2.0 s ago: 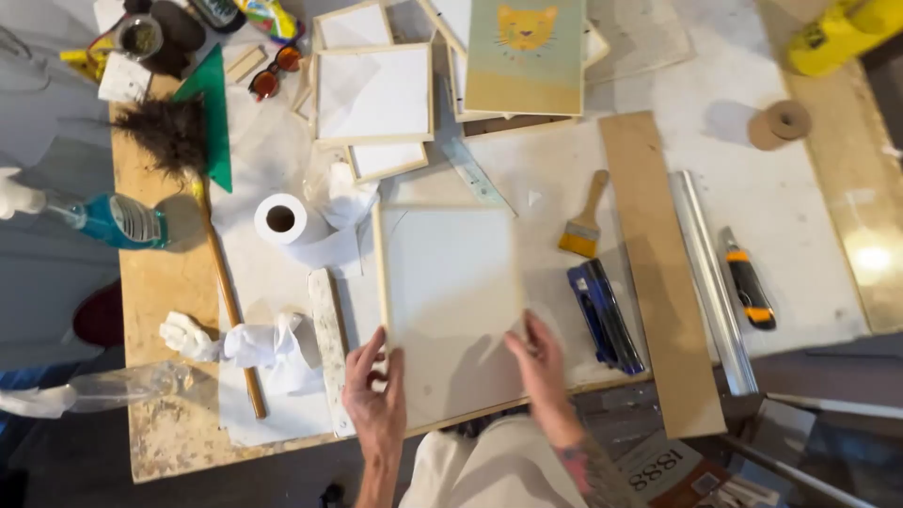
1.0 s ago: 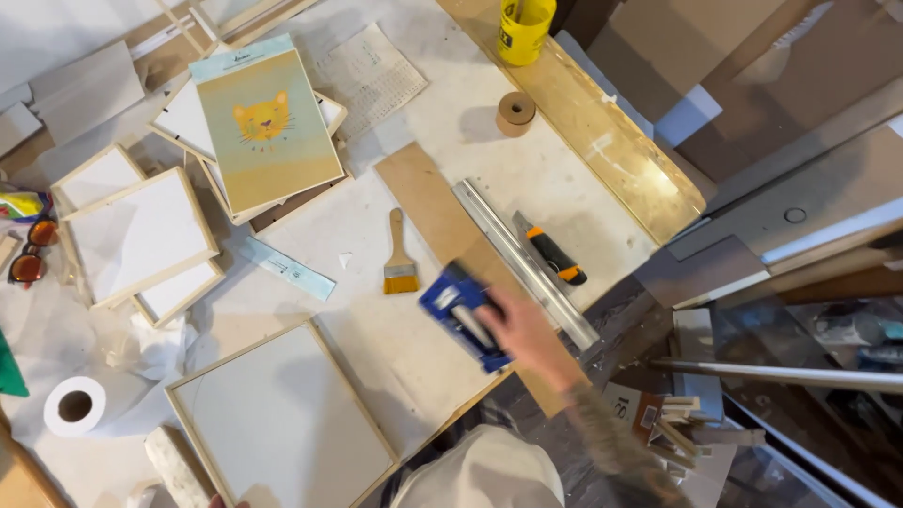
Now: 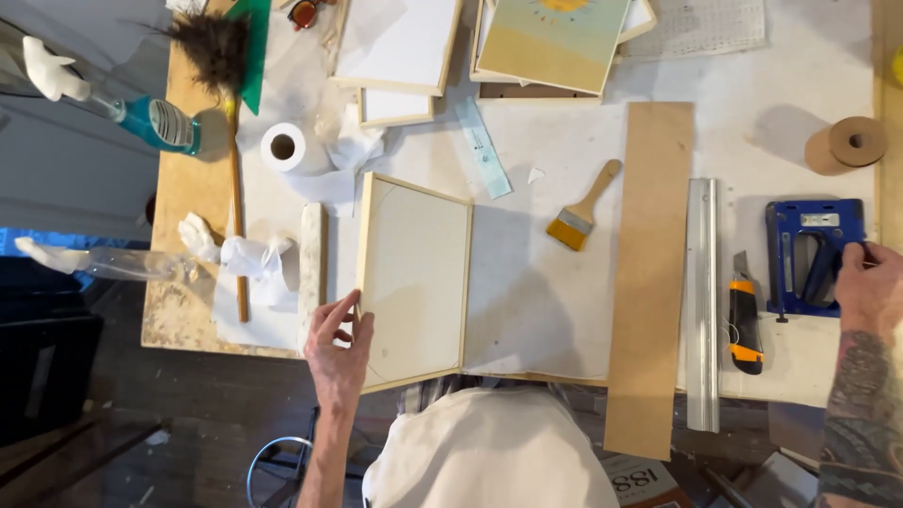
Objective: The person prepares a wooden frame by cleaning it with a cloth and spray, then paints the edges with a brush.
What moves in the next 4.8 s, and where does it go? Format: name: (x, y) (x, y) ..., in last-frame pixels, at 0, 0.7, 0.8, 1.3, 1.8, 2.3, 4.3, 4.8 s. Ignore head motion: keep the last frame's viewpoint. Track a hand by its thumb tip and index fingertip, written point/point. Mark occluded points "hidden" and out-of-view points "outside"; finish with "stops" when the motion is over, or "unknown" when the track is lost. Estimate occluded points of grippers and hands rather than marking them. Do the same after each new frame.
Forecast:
light wooden picture frame: (415, 282) (444, 282) (439, 287) (411, 280) (390, 289) (393, 281) (424, 271) (414, 270)
white backing board: (418, 282) (473, 287) (480, 292) (438, 282) (470, 292) (530, 287) (691, 40) (691, 40)
clear glass pane: hidden hidden hidden hidden (390, 289) (393, 281) (424, 271) (414, 270)
left hand: (366, 316)/(359, 293) (455, 322)/(446, 296) (450, 324)/(443, 297) (413, 319)/(406, 283) (353, 311)/(343, 283) (333, 300)/(327, 281) (358, 293)/(353, 279) (264, 286)/(228, 285)
right hand: (856, 246)/(855, 247) (475, 289)/(490, 268) (500, 286)/(501, 269) (421, 288)/(435, 261) (483, 300)/(494, 283) (612, 317)/(616, 304) unknown

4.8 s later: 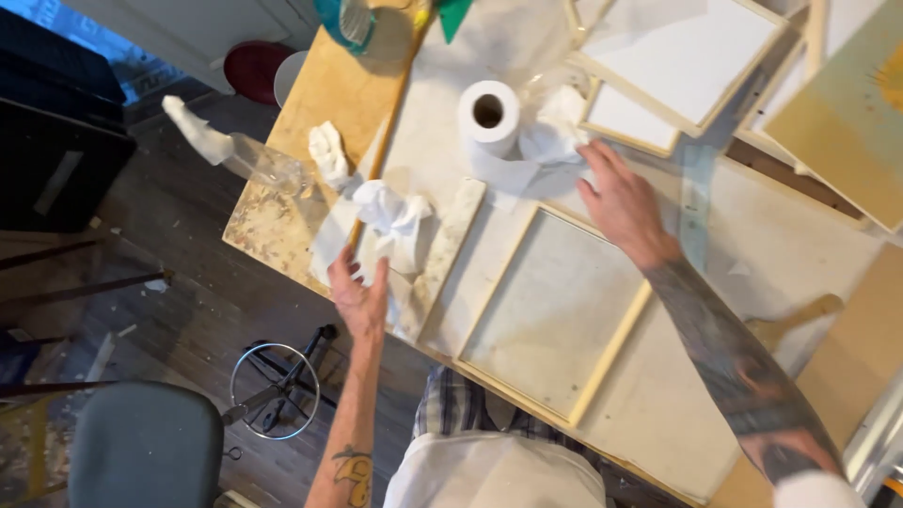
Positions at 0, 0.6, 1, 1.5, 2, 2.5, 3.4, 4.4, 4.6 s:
light wooden picture frame: (553, 313) (553, 313) (553, 313) (542, 311) (618, 368) (667, 392) (552, 306) (569, 323) (569, 323)
clear glass pane: (553, 313) (553, 313) (553, 313) (544, 314) (624, 368) (707, 418) (688, 446) outside outside
crumpled white tissue: (391, 222) (417, 264) (472, 294) (468, 282) (566, 354) (660, 410) (476, 291) (542, 317) (647, 361)
crumpled white tissue: (556, 127) (568, 202) (601, 363) (606, 368) (628, 388) (744, 485) outside outside outside
left hand: (387, 260)/(351, 242) (409, 275)/(403, 244) (463, 298)/(473, 278) (479, 301)/(478, 285) (588, 380)/(579, 353) (673, 436)/(665, 410) (497, 293)/(488, 279) (545, 311)/(535, 297) (649, 350)/(638, 341)
right hand: (589, 182)/(582, 149) (581, 227)/(593, 196) (596, 372)/(616, 360) (595, 370)/(605, 352) (607, 372)/(619, 347) (716, 412)/(702, 392) (724, 429)/(749, 420) (831, 503)/(850, 488) outside

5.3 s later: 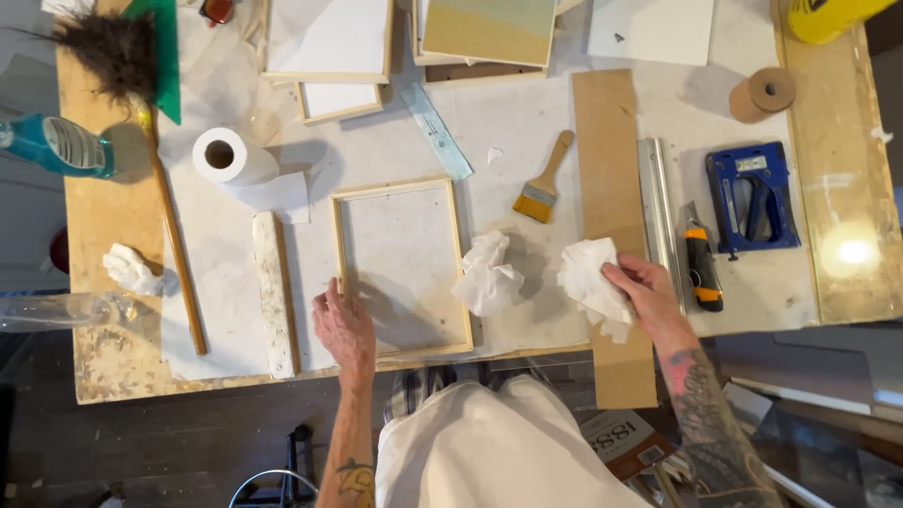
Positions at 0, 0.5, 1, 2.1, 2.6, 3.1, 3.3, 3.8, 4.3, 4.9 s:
light wooden picture frame: (402, 271) (256, 296) (251, 317) outside outside outside outside outside outside outside
clear glass pane: (543, 289) (495, 301) (475, 285) (464, 270) stops
crumpled white tissue: (594, 282) (529, 292) (497, 294) (463, 267) stops
wooden paintbrush with yellow bristles: (543, 181) (543, 181) (543, 181) hidden outside outside outside outside outside outside
left hand: (353, 302)/(338, 283) (180, 349)/(166, 341) (168, 377)/(156, 361) outside outside outside outside outside outside outside
right hand: (598, 268)/(606, 259) (535, 285)/(533, 273) (515, 281)/(525, 270) unknown

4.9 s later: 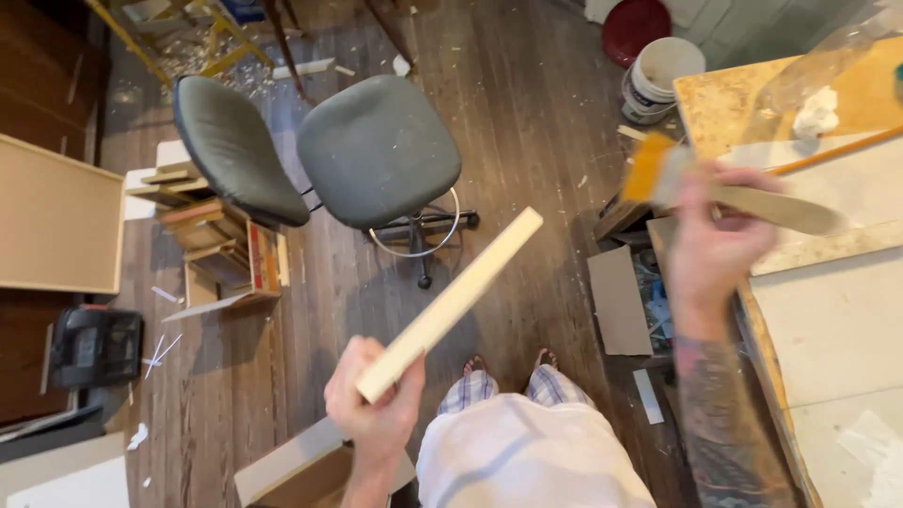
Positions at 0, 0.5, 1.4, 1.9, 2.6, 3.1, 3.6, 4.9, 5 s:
light wooden picture frame: (449, 306) (473, 291) (524, 267) (513, 270) (470, 290) (473, 293) (534, 295) (453, 268) (463, 275)
wooden paintbrush with yellow bristles: (720, 190) (769, 149) (618, 319) (742, 114) (572, 353) (627, 240) (560, 324) (756, 162) (738, 227)
left hand: (415, 357)/(389, 395) (346, 336)/(375, 364) (486, 339)/(475, 306) (474, 358)/(458, 335) (464, 426)/(466, 385) (384, 376)/(374, 336) (488, 334)/(486, 307) (494, 369)/(491, 360) (480, 357)/(482, 349)
right hand: (667, 191)/(693, 196) (717, 142)/(710, 140) (575, 325)/(568, 313) (695, 122)/(699, 108) (608, 339)/(582, 327) (604, 259)/(585, 233) (534, 336)/(516, 324) (683, 184)/(687, 174) (681, 221)/(684, 212)

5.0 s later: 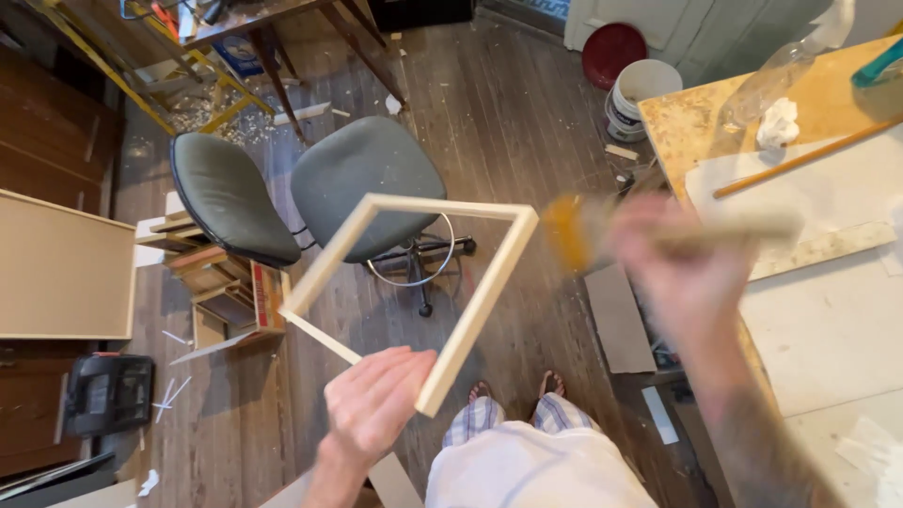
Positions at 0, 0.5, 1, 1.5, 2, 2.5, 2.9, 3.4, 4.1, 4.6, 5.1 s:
light wooden picture frame: (409, 294) (444, 301) (498, 285) (491, 282) (491, 296) (489, 317) (466, 299) (508, 308) (446, 304) (511, 268) (470, 242)
wooden paintbrush with yellow bristles: (656, 233) (587, 269) (487, 330) (519, 325) (521, 275) (689, 199) (587, 265) (525, 340) (628, 285) (439, 295) (455, 331)
left hand: (427, 371)/(431, 363) (392, 357)/(389, 346) (442, 341)/(420, 297) (444, 362)/(439, 349) (413, 353)/(409, 334) (364, 331)/(384, 312) (344, 347)/(346, 312) (465, 339)/(458, 318) (384, 296)/(387, 282) (340, 274)/(379, 230) (281, 270)/(318, 224)
right hand: (608, 230)/(610, 221) (579, 265)/(567, 246) (456, 346)/(443, 337) (503, 325)/(503, 301) (534, 303)/(534, 282) (635, 196)/(652, 186) (564, 280)/(549, 248) (505, 343)/(493, 337) (595, 283)/(607, 260) (412, 300)/(403, 275) (441, 335)/(419, 323)

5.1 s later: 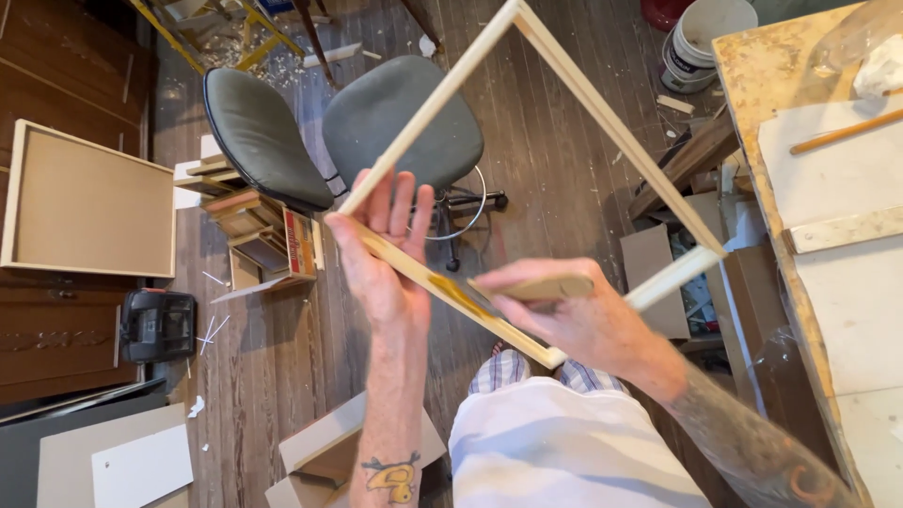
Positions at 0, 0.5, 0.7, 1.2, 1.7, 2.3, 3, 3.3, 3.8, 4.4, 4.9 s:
light wooden picture frame: (525, 198) (457, 169) (441, 173) (442, 201) (508, 212) (527, 212) (495, 228) (488, 221) (481, 209) (457, 230) (436, 208)
wooden paintbrush with yellow bristles: (508, 292) (613, 314) (550, 334) (550, 292) (550, 241) (489, 203) (542, 154) (515, 164) (568, 230) (566, 199) (576, 224)
left hand: (327, 219)/(364, 172) (293, 224)/(318, 163) (295, 267)/(313, 194) (302, 336)/(322, 254) (332, 236)/(358, 188) (369, 253)/(383, 202) (385, 281)/(383, 228) (382, 289)/(379, 236) (364, 306)/(365, 247) (353, 304)/(359, 245) (342, 321)/(348, 255)
right hand: (493, 296)/(471, 282) (586, 330)/(573, 309) (533, 342)/(520, 322) (596, 259)/(585, 236) (525, 245)/(524, 214) (469, 199)/(469, 172) (528, 144)/(520, 119) (509, 167)/(495, 144) (554, 232)/(540, 210) (544, 188)/(530, 167) (580, 234)/(561, 209)

